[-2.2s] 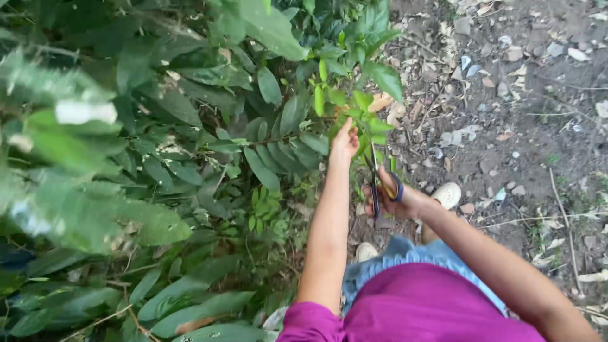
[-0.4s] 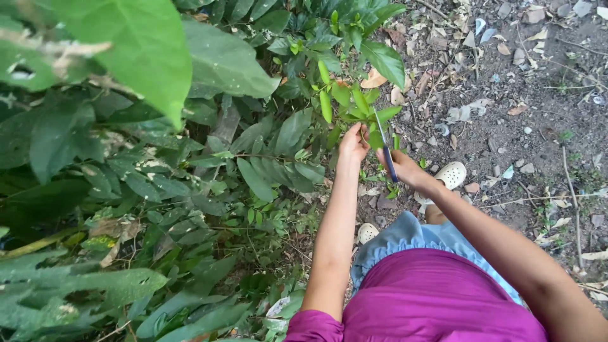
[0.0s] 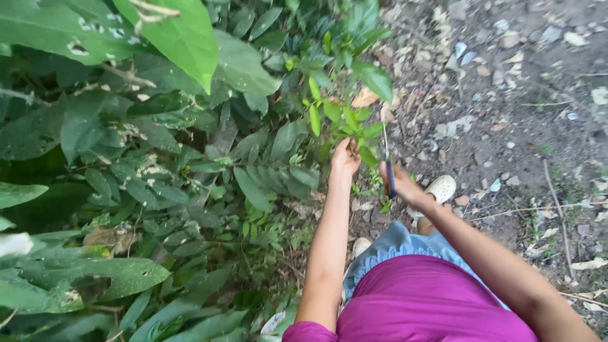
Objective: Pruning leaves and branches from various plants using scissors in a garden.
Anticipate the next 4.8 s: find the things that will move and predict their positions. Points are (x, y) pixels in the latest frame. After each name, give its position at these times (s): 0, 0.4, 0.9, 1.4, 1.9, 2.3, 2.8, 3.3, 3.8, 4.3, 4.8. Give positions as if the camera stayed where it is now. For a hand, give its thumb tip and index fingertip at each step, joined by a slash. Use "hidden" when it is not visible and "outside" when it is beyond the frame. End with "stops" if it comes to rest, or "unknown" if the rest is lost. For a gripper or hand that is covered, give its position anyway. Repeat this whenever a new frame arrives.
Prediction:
blue and yellow scissors: (389, 165) (358, 181) (399, 167) (548, 81) outside outside outside outside outside outside outside
small green leaf sprig: hidden hidden (353, 145) (548, 21) outside outside outside outside outside outside outside
left hand: (348, 136)/(351, 141) (330, 144)/(331, 146) (343, 143)/(345, 150) (552, 30)/(551, 31) outside outside outside outside outside outside outside
right hand: (382, 167)/(381, 178) (350, 182)/(359, 196) (393, 165)/(386, 178) (541, 84)/(527, 103) outside outside outside outside outside outside outside

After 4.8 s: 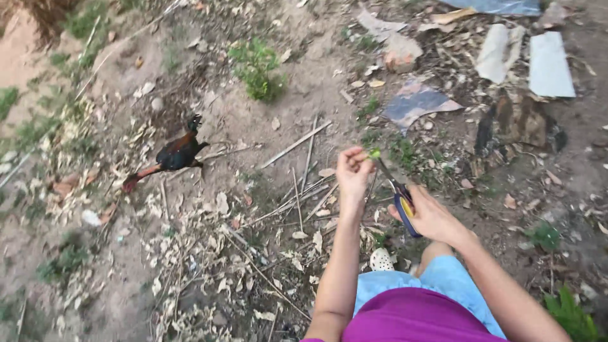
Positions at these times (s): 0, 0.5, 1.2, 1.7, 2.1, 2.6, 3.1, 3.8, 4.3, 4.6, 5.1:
blue and yellow scissors: (399, 195) (385, 76) outside outside outside outside outside outside outside outside outside
small green leaf sprig: (371, 155) (350, 60) outside outside outside outside outside outside outside outside outside
left hand: (369, 159)/(360, 149) (355, 61)/(344, 58) outside outside outside outside outside outside outside outside outside
right hand: (392, 209)/(407, 198) (381, 88)/(388, 85) outside outside outside outside outside outside outside outside outside

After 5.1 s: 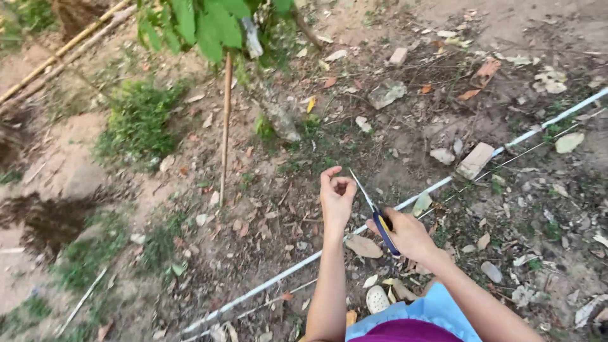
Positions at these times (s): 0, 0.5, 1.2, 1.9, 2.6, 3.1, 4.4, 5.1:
blue and yellow scissors: (376, 215) (421, 154) (601, 102) outside outside outside outside outside
small green leaf sprig: (346, 181) (393, 125) (574, 64) outside outside outside outside hidden
left hand: (352, 182)/(339, 169) (398, 125)/(388, 114) (577, 67)/(571, 53) outside outside outside outside outside
right hand: (368, 223)/(385, 228) (412, 165)/(430, 157) (593, 100)/(584, 120) outside outside outside outside outside

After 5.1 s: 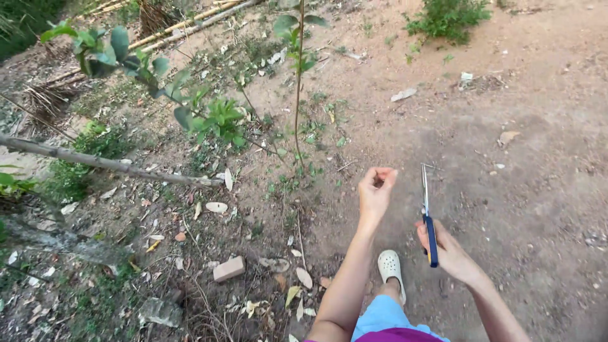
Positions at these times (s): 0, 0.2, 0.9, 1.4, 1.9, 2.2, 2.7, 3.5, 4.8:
blue and yellow scissors: (427, 219) (400, 175) (474, 98) (601, 105) outside outside outside outside (528, 125)
slender leafy guava sapling: (299, 71) (299, 71) (424, 27) (508, 77) (497, 88) (489, 81) (517, 44) (590, 79) (375, 6)
left hand: (394, 174)/(391, 171) (348, 120)/(347, 120) (448, 22)/(418, 6) (512, 78)/(501, 47) (508, 85)/(484, 65) (498, 82)/(471, 62) (512, 68)/(481, 49) outside (459, 122)/(452, 121)
right hand: (419, 233)/(418, 227) (396, 186)/(398, 194) (470, 98)/(458, 110) outside/(573, 108) outside outside outside outside (535, 129)/(524, 145)

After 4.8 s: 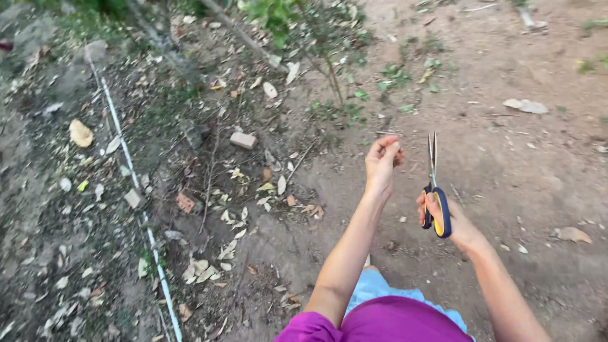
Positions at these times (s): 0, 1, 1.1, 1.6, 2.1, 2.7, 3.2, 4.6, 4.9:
blue and yellow scissors: (434, 192) (434, 114) (449, 114) (461, 81) (447, 36) (585, 63) outside outside outside
slender leafy guava sapling: (328, 62) (328, 62) (328, 62) (328, 62) outside outside (549, 13) (540, 23) (544, 20)
left hand: (395, 144)/(394, 139) (438, 32)/(423, 21) (444, 31)/(430, 19) outside outside (522, 2)/(511, 14) (522, 25)/(513, 35) stops
right hand: (427, 198)/(418, 206) (422, 122)/(423, 138) (439, 116)/(437, 132) (452, 82)/(453, 99) (437, 41)/(436, 50) (581, 55)/(559, 76) outside/(592, 102) outside outside/(587, 98)

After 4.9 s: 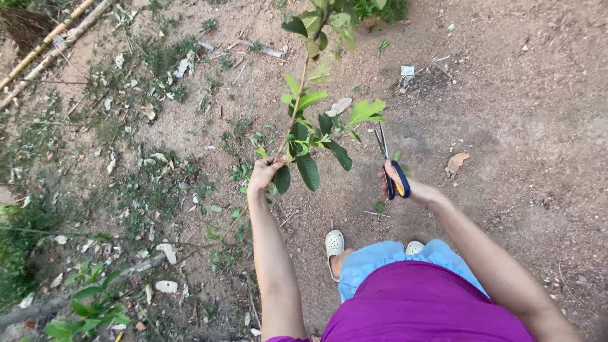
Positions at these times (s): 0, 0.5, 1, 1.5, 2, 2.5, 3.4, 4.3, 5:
blue and yellow scissors: (390, 164) (383, 148) (388, 165) (390, 156) (396, 163) (400, 150) (367, 162) (366, 163) (388, 177)
slender leafy guava sapling: (288, 138) (282, 142) (288, 143) (286, 152) (290, 155) (295, 155) (292, 153) (319, 151) (333, 150)
left hand: (284, 158)/(284, 160) (280, 162)/(281, 166) (284, 162)/(284, 165) (283, 168)/(282, 174) (283, 175)/(283, 179) (291, 170)/(289, 176) (294, 161)/(283, 155) (321, 157)/(294, 140) (350, 147)/(349, 138)
right hand: (388, 164)/(378, 180) (375, 148)/(376, 164) (376, 179)/(391, 180) (382, 167)/(400, 174) (384, 178)/(407, 173) (392, 161)/(399, 168) (361, 177)/(375, 175) (361, 173)/(374, 182) (381, 195)/(400, 192)

